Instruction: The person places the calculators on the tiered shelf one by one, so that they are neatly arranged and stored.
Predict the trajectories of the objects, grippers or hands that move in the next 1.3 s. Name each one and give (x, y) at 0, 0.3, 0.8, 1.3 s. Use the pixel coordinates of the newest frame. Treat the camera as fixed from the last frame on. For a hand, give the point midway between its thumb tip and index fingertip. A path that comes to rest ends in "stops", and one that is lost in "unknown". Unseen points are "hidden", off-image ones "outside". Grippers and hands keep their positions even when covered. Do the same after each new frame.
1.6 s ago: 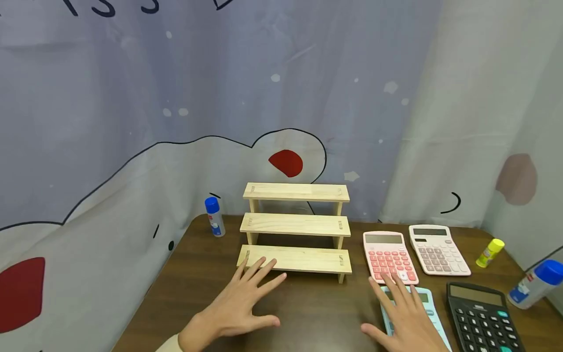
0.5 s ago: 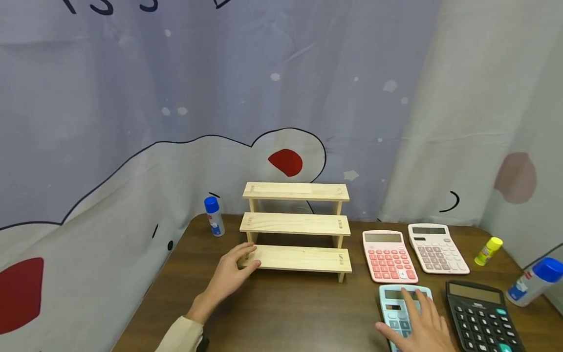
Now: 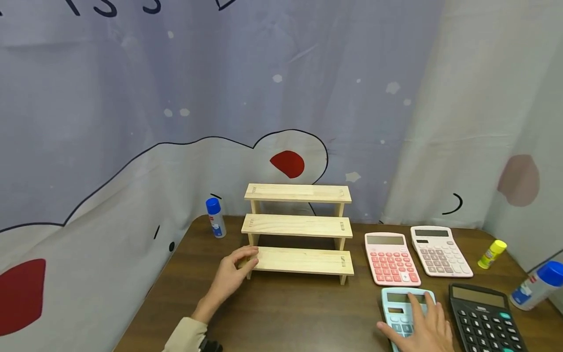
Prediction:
light blue calculator: (413, 323) (413, 319) (410, 315) (396, 285)
right hand: (390, 304) (389, 304) (388, 302) (372, 270)

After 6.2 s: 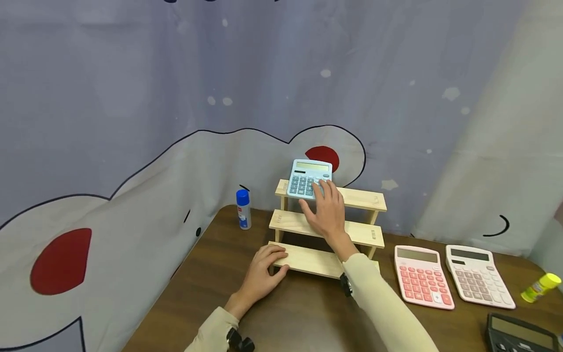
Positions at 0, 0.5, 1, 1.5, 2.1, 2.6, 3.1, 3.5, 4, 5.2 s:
right hand: (304, 192) (304, 192) (304, 193) (304, 192) (305, 193) (321, 193) (372, 208) (404, 226) (420, 250) (403, 270)

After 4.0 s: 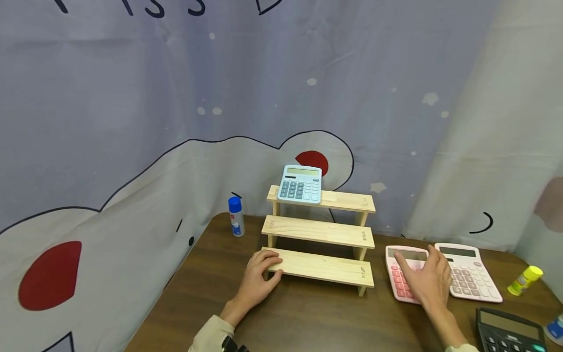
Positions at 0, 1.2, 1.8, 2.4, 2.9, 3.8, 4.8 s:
pink calculator with coral keys: (413, 274) (413, 274) (413, 272) (409, 268) (406, 263) (402, 212) (356, 184)
right hand: (410, 249) (395, 269) (397, 270) (394, 265) (393, 259) (388, 213) (342, 184)

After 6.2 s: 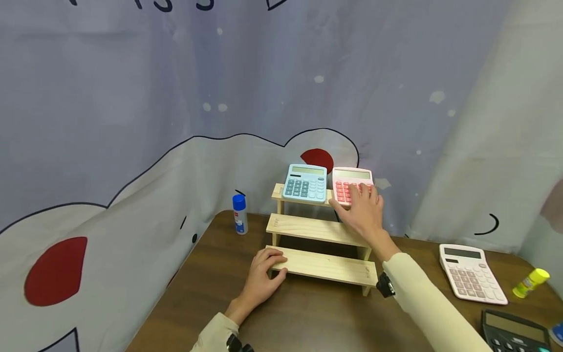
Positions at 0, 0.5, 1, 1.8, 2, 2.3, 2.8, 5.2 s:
right hand: (337, 192) (338, 197) (335, 196) (337, 198) (343, 199) (358, 205) (389, 229) unknown

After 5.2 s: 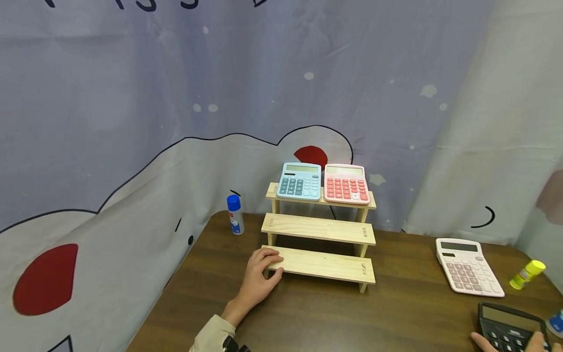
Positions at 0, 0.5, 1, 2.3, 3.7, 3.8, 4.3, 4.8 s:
black calculator: hidden hidden (488, 331) (398, 265) (315, 235) (313, 234) (308, 231) (306, 230)

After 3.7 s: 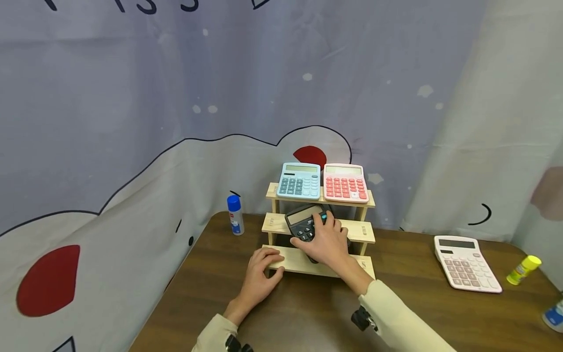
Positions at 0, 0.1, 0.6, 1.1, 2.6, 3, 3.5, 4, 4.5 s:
black calculator: (316, 234) (314, 232) (308, 229) (307, 229) (296, 227) stops
right hand: (300, 225) (299, 224) (297, 221) (299, 239) (283, 237) (283, 236) (283, 239) stops

